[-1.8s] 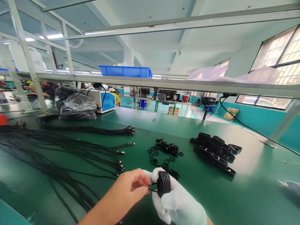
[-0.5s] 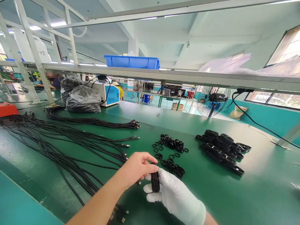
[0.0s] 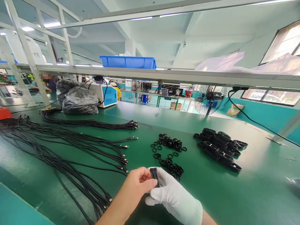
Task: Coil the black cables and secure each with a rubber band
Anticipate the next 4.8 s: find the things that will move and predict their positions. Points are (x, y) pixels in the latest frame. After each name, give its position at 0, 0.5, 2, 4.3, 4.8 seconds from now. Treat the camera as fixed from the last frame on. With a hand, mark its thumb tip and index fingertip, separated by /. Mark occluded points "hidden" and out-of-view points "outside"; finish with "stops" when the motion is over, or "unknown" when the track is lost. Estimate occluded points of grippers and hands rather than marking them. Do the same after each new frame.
black cable: (154, 176) (153, 182) (150, 188) (239, 153) hidden
left hand: (157, 180)/(153, 183) (144, 181)/(155, 174) (141, 174)/(152, 172) (153, 176)/(155, 182) (103, 169)/(104, 170)
right hand: (150, 197)/(147, 176) (148, 206)/(145, 180) (159, 169)/(142, 180) (239, 136)/(239, 134) unknown

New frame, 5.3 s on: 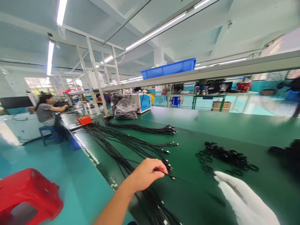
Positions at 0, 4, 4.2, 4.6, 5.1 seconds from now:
black cable: (157, 170) (236, 198) (219, 192) (220, 214) (221, 192)
right hand: (218, 182)/(216, 173) (240, 188)/(221, 182) (217, 188)/(202, 178) outside/(204, 221) (223, 176)/(206, 166)

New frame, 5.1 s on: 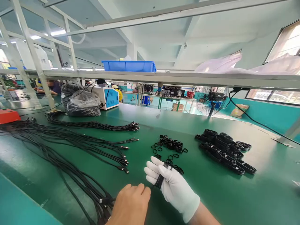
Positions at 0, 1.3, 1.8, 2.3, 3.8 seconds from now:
black cable: (161, 178) (168, 189) (171, 190) (147, 200) (156, 207)
left hand: (142, 192)/(144, 201) (162, 189)/(160, 188) unknown
right hand: (161, 164)/(153, 159) (169, 203)/(157, 215) (173, 200)/(146, 196) (146, 214)/outside (161, 182)/(148, 189)

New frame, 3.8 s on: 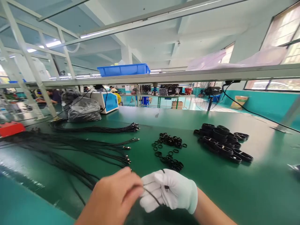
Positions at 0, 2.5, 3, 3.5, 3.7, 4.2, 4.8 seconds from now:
black cable: (155, 196) (155, 191) (153, 195) (151, 194) (155, 181) (152, 187) (149, 202)
left hand: (139, 182)/(140, 192) (145, 184)/(149, 194) (141, 200)/(143, 202) (138, 190)/(140, 198) (134, 201)/(138, 206) (142, 206)/(140, 205) (138, 181)/(143, 187)
right hand: (158, 174)/(147, 182) (155, 178)/(148, 177) (147, 184)/(139, 184) unknown

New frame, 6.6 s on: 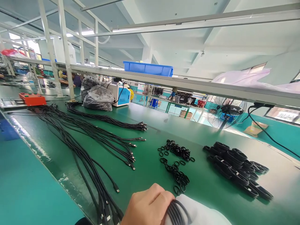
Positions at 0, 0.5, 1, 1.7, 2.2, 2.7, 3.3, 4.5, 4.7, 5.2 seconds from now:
black cable: (175, 212) (162, 207) (162, 189) (161, 195) (160, 200) (180, 181) (206, 171) (170, 188) (163, 191) (167, 188)
black rubber band: hidden hidden hidden hidden hidden hidden hidden (165, 186) (166, 206) (160, 188)
left hand: (164, 206)/(173, 203) (155, 193)/(167, 201) (152, 186)/(161, 188) (155, 191)/(159, 187) (148, 193)/(159, 194) (159, 174)/(165, 173) (174, 183)/(175, 186) (157, 193)/(166, 181) (162, 209)/(170, 185) (156, 183)/(158, 192)

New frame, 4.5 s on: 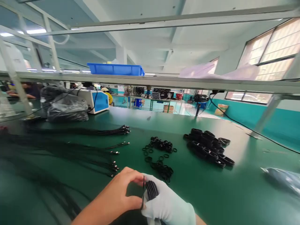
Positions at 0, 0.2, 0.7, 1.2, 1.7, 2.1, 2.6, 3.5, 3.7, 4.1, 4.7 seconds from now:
black cable: (151, 191) (146, 195) (147, 192) (157, 190) (154, 190) (144, 183) (144, 192) (141, 193) (142, 187) (144, 184) (144, 194)
black rubber band: (143, 191) (147, 212) (140, 194) (146, 194) hidden hidden hidden hidden hidden hidden hidden
left hand: (136, 202)/(145, 185) (142, 218)/(150, 188) (135, 191)/(139, 200) (139, 198)/(143, 197) (140, 186)/(145, 174) (143, 176)/(144, 170) (146, 186)/(141, 193) (132, 186)/(141, 183) (133, 181)/(142, 179) (138, 187)/(139, 190) (137, 186)/(142, 176)
right hand: (138, 210)/(136, 178) (138, 218)/(142, 174) (144, 214)/(141, 193) (157, 220)/(149, 189) (155, 212)/(137, 187) (140, 191)/(138, 182) (140, 198)/(137, 191) (137, 217)/(131, 193) (136, 206)/(134, 189) (140, 202)/(137, 187) (147, 188)/(132, 200)

